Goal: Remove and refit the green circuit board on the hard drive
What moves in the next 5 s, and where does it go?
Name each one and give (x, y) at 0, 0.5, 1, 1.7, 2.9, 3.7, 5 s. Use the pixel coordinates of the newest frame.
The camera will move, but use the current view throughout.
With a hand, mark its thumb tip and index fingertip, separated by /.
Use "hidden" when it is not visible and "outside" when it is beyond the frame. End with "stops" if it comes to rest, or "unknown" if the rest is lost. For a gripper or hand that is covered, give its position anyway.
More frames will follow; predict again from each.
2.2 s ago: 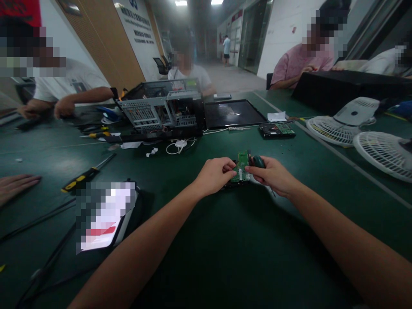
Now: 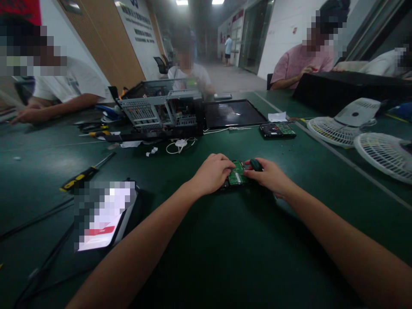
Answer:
green circuit board: (236, 174) (238, 174) (237, 175) (238, 175) (243, 183) stops
dark green-handled screwdriver: (256, 166) (256, 166) (256, 165) (294, 156) (254, 170) stops
left hand: (231, 169)/(236, 168) (237, 182)/(238, 172) (238, 193)/(240, 169) (235, 190)/(241, 172) (235, 198)/(246, 181) stops
right hand: (242, 171)/(244, 165) (244, 170)/(244, 166) (246, 168)/(246, 165) (286, 156)/(290, 153) (247, 169)/(244, 170) stops

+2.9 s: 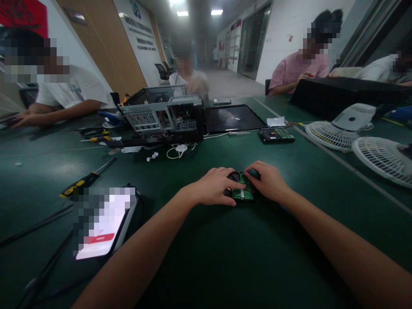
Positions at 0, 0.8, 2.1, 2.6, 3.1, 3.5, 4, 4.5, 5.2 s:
green circuit board: (243, 187) (242, 187) (242, 188) (242, 188) (243, 187) (243, 187) (242, 188) (243, 186) (240, 178)
dark green-handled screwdriver: (254, 174) (254, 173) (255, 173) (271, 154) (264, 157) (263, 157) (263, 158) (261, 156) (251, 156)
left hand: (236, 203)/(246, 186) (236, 203)/(246, 186) (236, 203)/(245, 186) (235, 203)/(246, 186) (236, 203)/(247, 186) (236, 203)/(246, 186) (236, 203)/(246, 186) (238, 202)/(247, 185) (252, 160)/(251, 146)
right hand: (247, 173)/(244, 174) (247, 174)/(244, 174) (248, 172)/(246, 172) (264, 152)/(266, 145) (261, 155)/(262, 150) (259, 156)/(260, 151) (258, 157)/(260, 148) (253, 164)/(259, 143) (246, 159)/(247, 143)

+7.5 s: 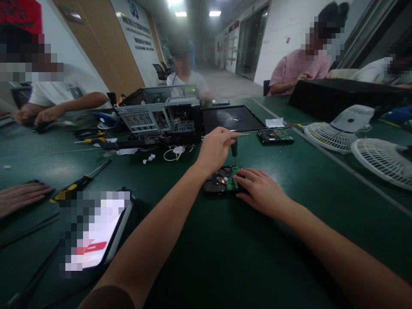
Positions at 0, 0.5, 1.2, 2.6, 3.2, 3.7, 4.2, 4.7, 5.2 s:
left hand: (233, 139)/(242, 135) (231, 139)/(239, 135) (235, 142)/(238, 132) (234, 144)/(234, 135) stops

